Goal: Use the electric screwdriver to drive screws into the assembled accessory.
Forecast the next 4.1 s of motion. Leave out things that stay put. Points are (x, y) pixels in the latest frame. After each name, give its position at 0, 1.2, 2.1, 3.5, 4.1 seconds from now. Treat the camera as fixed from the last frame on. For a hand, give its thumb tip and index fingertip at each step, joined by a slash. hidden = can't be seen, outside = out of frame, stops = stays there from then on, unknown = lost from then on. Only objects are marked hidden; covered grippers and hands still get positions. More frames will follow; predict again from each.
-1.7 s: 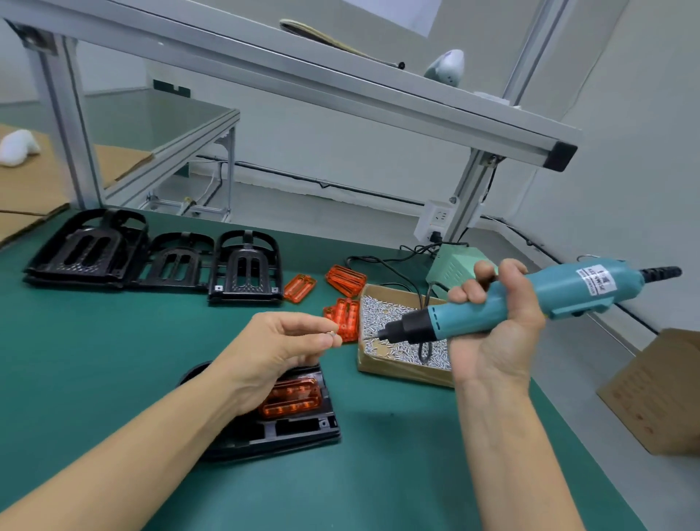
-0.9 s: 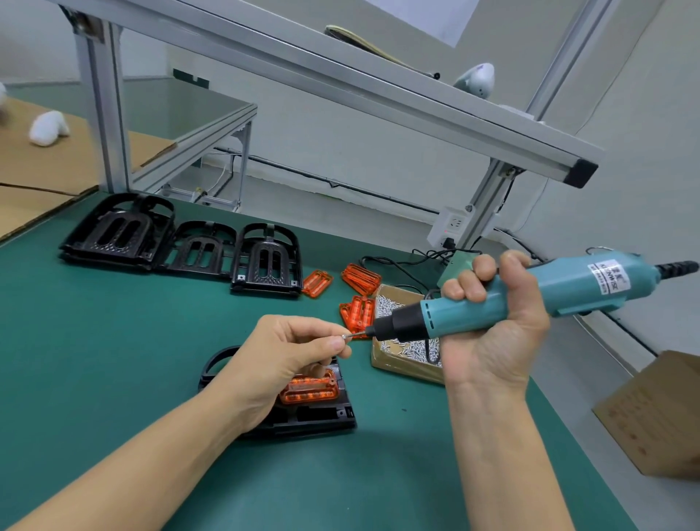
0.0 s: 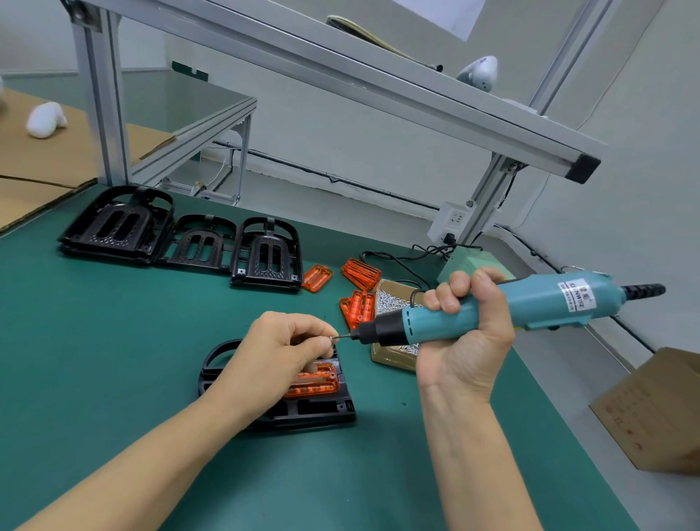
teal electric screwdriver: (492, 309) (474, 320) (467, 317) (397, 266) (399, 266)
small silver screw: (334, 338) (331, 335) (325, 335) (329, 370) (331, 369)
left hand: (325, 339)/(339, 345) (322, 340)/(336, 335) (322, 347)/(335, 316) (332, 413)/(339, 377) (333, 414)/(338, 378)
right hand: (466, 275)/(484, 278) (460, 282)/(472, 292) (456, 280)/(468, 290) (357, 266)/(366, 259) (356, 266)/(372, 264)

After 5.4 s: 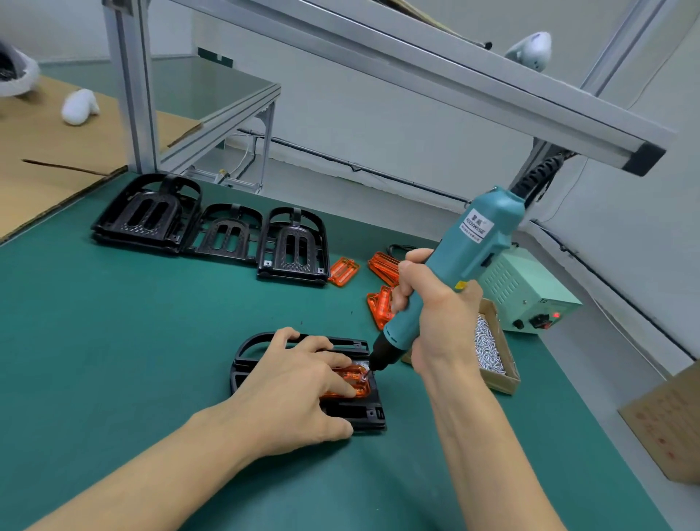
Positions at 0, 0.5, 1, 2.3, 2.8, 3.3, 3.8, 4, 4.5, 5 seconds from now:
teal electric screwdriver: (446, 274) (557, 227) (637, 306) (586, 308) (570, 294) (571, 297) (565, 305) (555, 304) (534, 296) (533, 297)
small silver screw: hidden hidden hidden (387, 323) (375, 322) (374, 324) (373, 326) (365, 323) (363, 323) (351, 316)
left hand: (361, 420)/(370, 378) (377, 418)/(366, 388) (434, 331)/(437, 337) (385, 332)/(391, 321) (371, 331)/(380, 321) (370, 332)/(379, 322) (374, 331)/(376, 318) (367, 329)/(371, 316) (366, 331)/(371, 313) (347, 325)/(354, 311)
right hand: (399, 271)/(409, 268) (503, 207)/(522, 206) (582, 269)/(610, 281) (556, 262)/(576, 275) (540, 247)/(561, 264) (537, 251)/(558, 263) (529, 259)/(549, 269) (516, 260)/(537, 267) (497, 255)/(523, 263) (502, 257)/(524, 267)

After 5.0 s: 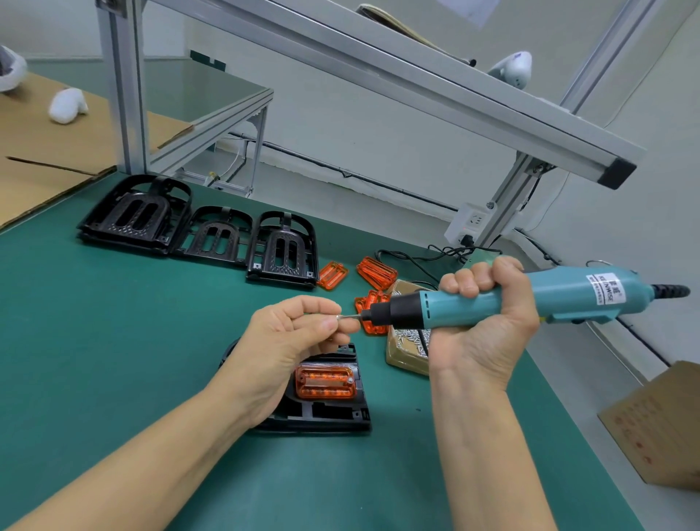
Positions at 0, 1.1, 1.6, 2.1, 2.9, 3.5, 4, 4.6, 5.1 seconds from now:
teal electric screwdriver: (511, 300) (505, 299) (487, 305) (488, 308) (425, 294) (378, 276) (356, 273) (403, 284) (460, 367)
small silver screw: (339, 317) (332, 315) (328, 319) (331, 321) (309, 372) (298, 376) (293, 379) hidden hidden
left hand: (335, 326)/(342, 313) (327, 323)/(334, 315) (324, 327)/(329, 317) (327, 329)/(332, 317) (318, 424)/(318, 346) (323, 419)/(317, 327) (322, 420)/(313, 327) (319, 420)/(309, 331) (309, 433)/(311, 312)
right hand: (482, 262)/(503, 272) (474, 257)/(496, 265) (465, 263)/(485, 272) (466, 265)/(486, 276) (387, 275)/(403, 273) (342, 269)/(356, 268) (320, 271)/(336, 265) (351, 272)/(376, 259) (428, 342)/(444, 339)

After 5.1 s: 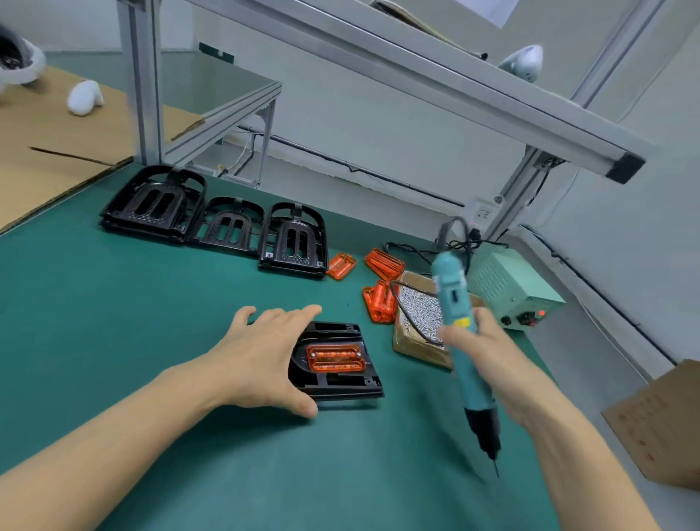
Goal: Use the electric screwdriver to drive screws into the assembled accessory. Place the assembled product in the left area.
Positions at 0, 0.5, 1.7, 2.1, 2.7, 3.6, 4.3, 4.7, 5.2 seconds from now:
teal electric screwdriver: (466, 350) (434, 393) (363, 343) stops
black base with orange insert: (311, 360) (275, 338) (208, 259) (38, 214) outside outside outside outside outside
left hand: (320, 411)/(322, 299) (270, 387)/(295, 271) (173, 252)/(133, 187) (37, 225)/outside outside outside outside outside outside
right hand: (435, 329)/(450, 327) (391, 382)/(414, 362) (252, 258)/(235, 234) (87, 212)/(87, 194) outside outside outside outside outside

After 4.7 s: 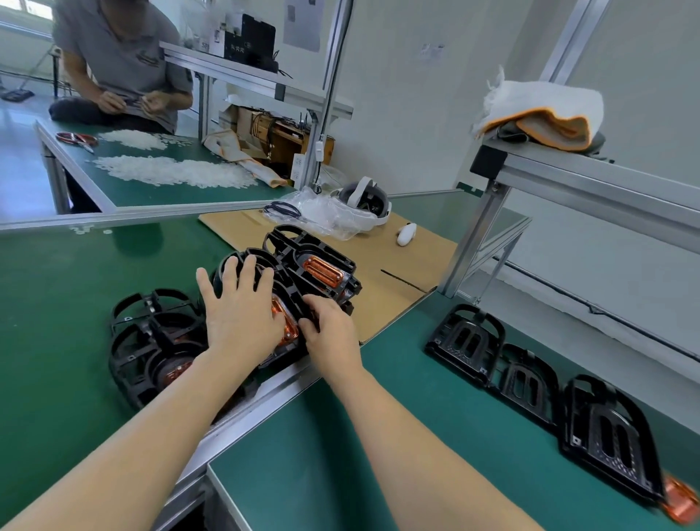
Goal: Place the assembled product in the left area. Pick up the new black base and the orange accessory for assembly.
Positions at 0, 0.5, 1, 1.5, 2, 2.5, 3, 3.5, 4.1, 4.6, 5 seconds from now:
black base with orange insert: (262, 310) (276, 348) (285, 352) (361, 381) stops
black slotted plastic base: (466, 342) (466, 342) (466, 342) (466, 342) (466, 342) (482, 342) (565, 398) (686, 510) outside outside outside
left hand: (279, 303)/(267, 260) (294, 316)/(282, 278) (319, 315)/(315, 278) (421, 351)/(428, 316) (425, 362)/(430, 317) (456, 357)/(469, 343) (515, 424)/(530, 409) (586, 430)/(577, 432) outside/(598, 509) outside outside
right hand: (303, 316)/(303, 291) (301, 328)/(307, 297) (332, 324)/(340, 295) (447, 356)/(464, 327) (466, 367)/(492, 349) (502, 360)/(498, 356) (596, 441)/(615, 425) outside/(687, 507) outside outside outside

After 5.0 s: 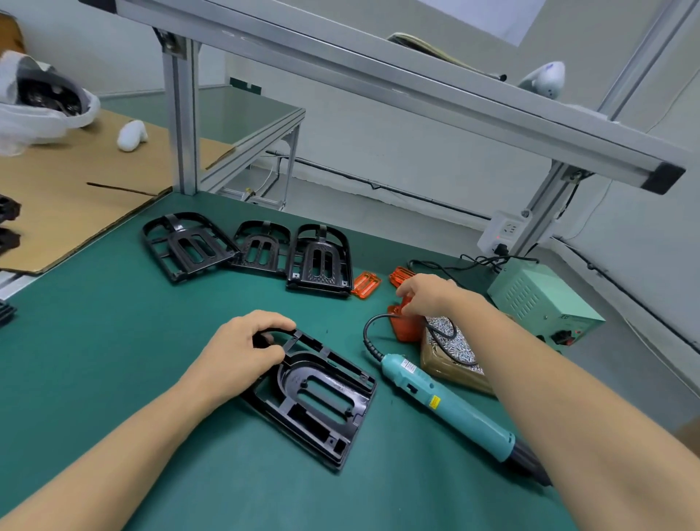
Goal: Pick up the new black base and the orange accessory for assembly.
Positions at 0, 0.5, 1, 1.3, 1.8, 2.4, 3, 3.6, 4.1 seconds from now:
black slotted plastic base: (310, 392) (308, 403) (308, 403) (308, 403) (299, 404) (299, 400) (296, 390) stops
orange plastic reflector: (408, 311) (400, 278) (345, 308) (348, 326) (336, 379) (326, 392) (319, 388) stops
left hand: (277, 354)/(300, 332) (288, 323)/(297, 318) (336, 328)/(344, 287) (339, 343)/(348, 301) (293, 347)/(323, 328) (283, 347)/(308, 344) (268, 340)/(287, 337) stops
right hand: (402, 307)/(396, 292) (408, 264)/(405, 255) (367, 297)/(363, 293) (368, 328)/(365, 310) (341, 403)/(345, 358) (327, 408)/(331, 365) (326, 394)/(329, 361) (324, 396)/(333, 362) (329, 397)/(327, 360)

